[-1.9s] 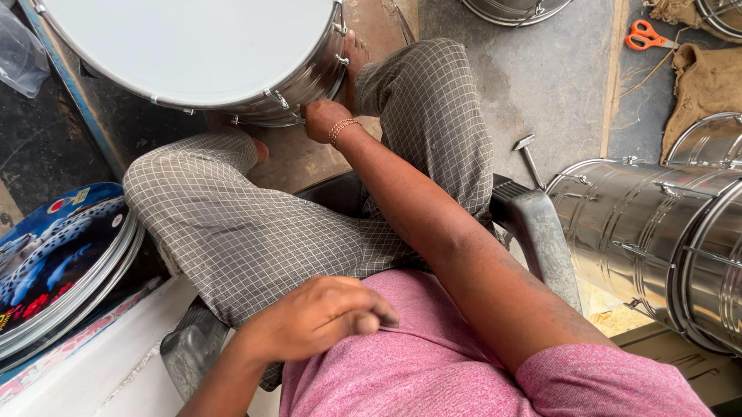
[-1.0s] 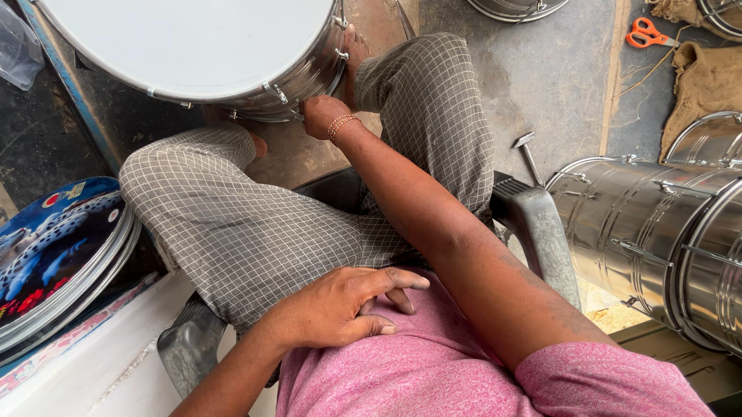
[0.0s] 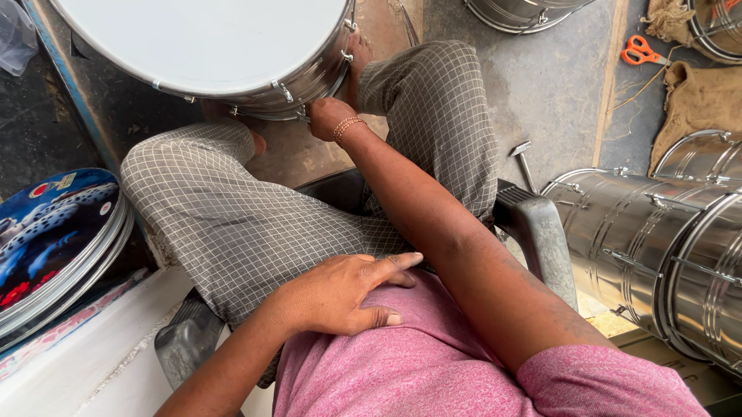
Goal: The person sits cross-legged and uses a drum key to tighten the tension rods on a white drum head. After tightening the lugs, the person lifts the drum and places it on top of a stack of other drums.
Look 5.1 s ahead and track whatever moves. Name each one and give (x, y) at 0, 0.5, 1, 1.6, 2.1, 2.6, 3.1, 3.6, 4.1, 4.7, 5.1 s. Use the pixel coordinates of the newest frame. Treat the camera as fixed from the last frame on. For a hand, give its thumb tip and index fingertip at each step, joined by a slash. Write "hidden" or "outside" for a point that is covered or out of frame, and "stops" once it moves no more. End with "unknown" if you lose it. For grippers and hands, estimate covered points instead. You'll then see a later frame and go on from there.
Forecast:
steel drum with white head: (203, 31) (203, 31) outside outside outside outside outside outside outside outside outside
small metal drum key wrench: (305, 111) (333, 150) hidden hidden (323, 152) (316, 151) (314, 150) (313, 149) (312, 149) (317, 152) (334, 161)
left hand: (399, 323)/(420, 252) (434, 263)/(454, 227) (306, 112)/(289, 95) (307, 114)/(291, 107) (307, 112)/(291, 103) (301, 106)/(289, 104) (300, 104)/(288, 100) (304, 105)/(289, 98) (304, 104)/(288, 97) (307, 108)/(292, 100) (306, 113)/(289, 109)
right hand: (313, 124)/(316, 118) (325, 139)/(322, 141) (294, 135)/(294, 130) (357, 117)/(354, 106) (322, 131)/(315, 132) (314, 125)/(315, 131) (315, 123)/(312, 133) (312, 119)/(311, 130) (313, 118)/(310, 129) (316, 127)/(314, 131) (320, 150)/(320, 158)

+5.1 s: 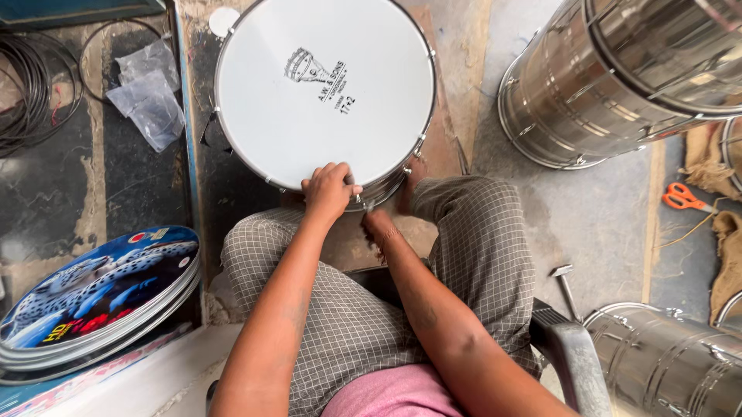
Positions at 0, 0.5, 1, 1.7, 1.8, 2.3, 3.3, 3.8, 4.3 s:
small metal drum key wrench: (372, 229) (372, 216) (372, 202) (373, 211) (374, 213) (375, 220) (373, 208) hidden hidden
right hand: (361, 217)/(361, 225) (340, 210)/(338, 207) (376, 209)/(377, 209) (343, 209)/(340, 209) (354, 208)/(351, 210) (370, 220)/(372, 226) (372, 218)/(372, 218) (347, 217)/(344, 215) (358, 219)/(362, 224)

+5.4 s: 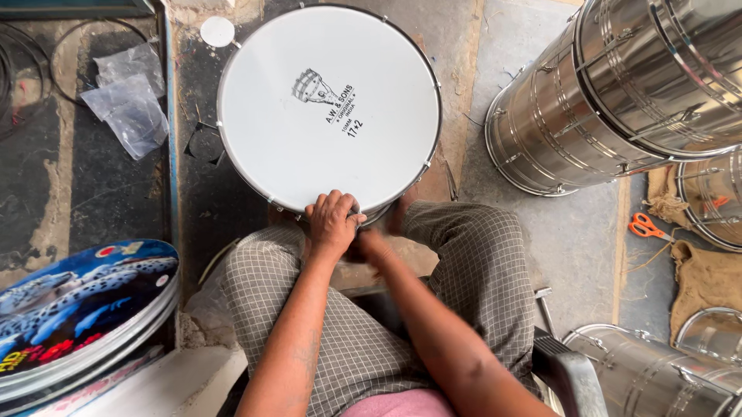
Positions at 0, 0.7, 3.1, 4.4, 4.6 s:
small metal drum key wrench: hidden hidden hidden (369, 218) (352, 235)
right hand: (347, 239)/(351, 237) (339, 229)/(335, 228) (343, 237)/(343, 236) (371, 226)/(372, 231) (347, 240)/(345, 242)

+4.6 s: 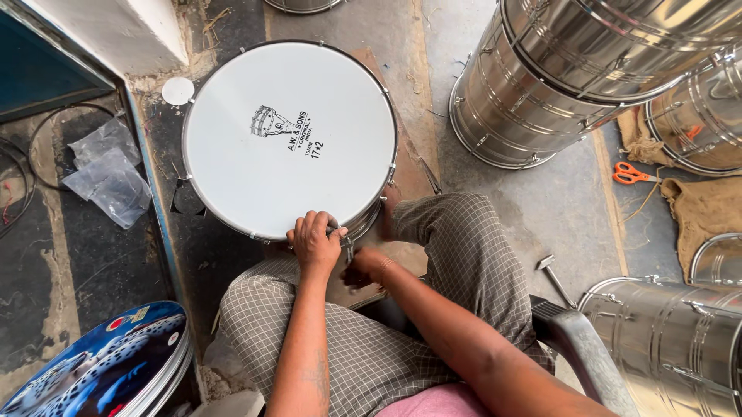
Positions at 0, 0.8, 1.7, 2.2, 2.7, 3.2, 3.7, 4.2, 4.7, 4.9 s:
steel drum with white head: (290, 141) (291, 140) (287, 141) (291, 144) (290, 140) (290, 146) (293, 150) (291, 144) (288, 158) (289, 155)
small metal drum key wrench: (350, 255) (362, 232) (356, 234) (367, 248) (372, 234) (378, 220) (385, 244) (378, 177) (346, 268) (350, 262)
left hand: (345, 229)/(332, 227) (346, 227)/(332, 226) (346, 230)/(333, 227) (349, 229)/(333, 227) (350, 227)/(335, 224) (312, 219)/(301, 218) (238, 215)/(236, 224) (320, 226)/(304, 230) (350, 238)/(338, 236) (351, 238)/(339, 236)
right hand: (347, 261)/(346, 264) (366, 241)/(367, 241) (361, 237)/(365, 236) (365, 250)/(364, 252) (328, 246)/(328, 242) (376, 221)/(377, 219) (373, 193)/(379, 191) (383, 186)/(377, 183) (342, 274)/(339, 272) (324, 266)/(324, 266)

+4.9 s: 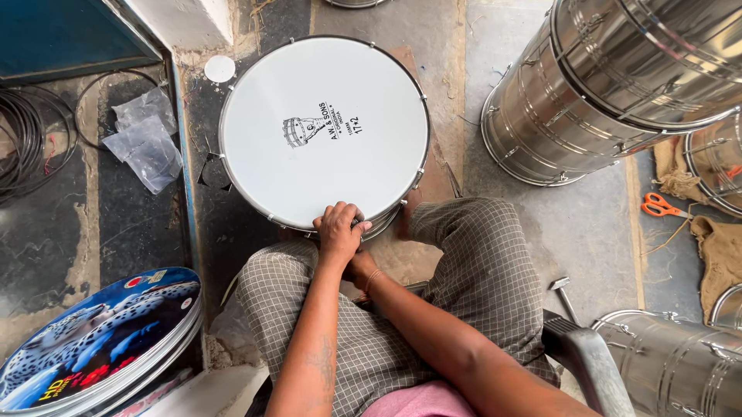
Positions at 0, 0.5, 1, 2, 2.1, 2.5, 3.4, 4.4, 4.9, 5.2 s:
small metal drum key wrench: (363, 250) (375, 238) (357, 251) (373, 230) (379, 237) hidden hidden hidden (371, 236) (371, 250)
right hand: (337, 250)/(336, 250) (367, 244)/(370, 244) (350, 256)/(344, 255) (380, 240)/(384, 240) (380, 243)/(382, 248) (343, 249)/(341, 247) (348, 260)/(347, 255) (344, 251)/(341, 252) (379, 240)/(381, 237) (364, 258)/(364, 262)

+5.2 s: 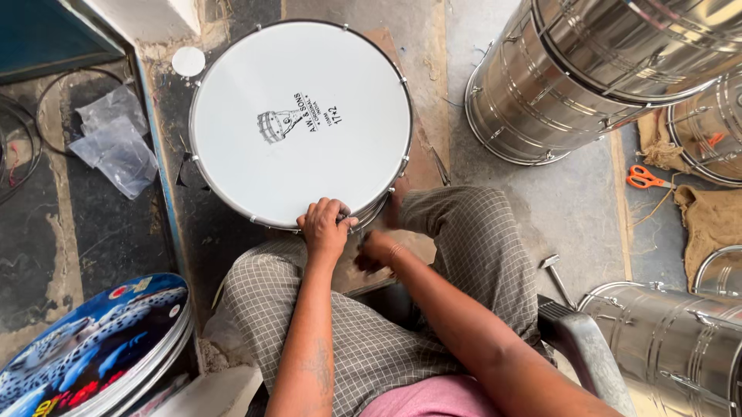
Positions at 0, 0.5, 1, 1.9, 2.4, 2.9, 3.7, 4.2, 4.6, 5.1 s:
small metal drum key wrench: (363, 243) (364, 239) (366, 236) (375, 226) (375, 225) (375, 224) hidden hidden hidden (353, 250)
right hand: (356, 252)/(357, 256) (341, 240)/(342, 241) (365, 253)/(370, 249) (377, 234)/(379, 232) (331, 243)/(332, 241) (377, 237)/(378, 237) (370, 228)/(373, 228) (342, 248)/(337, 252) (353, 239)/(358, 241) (350, 255)/(348, 260)

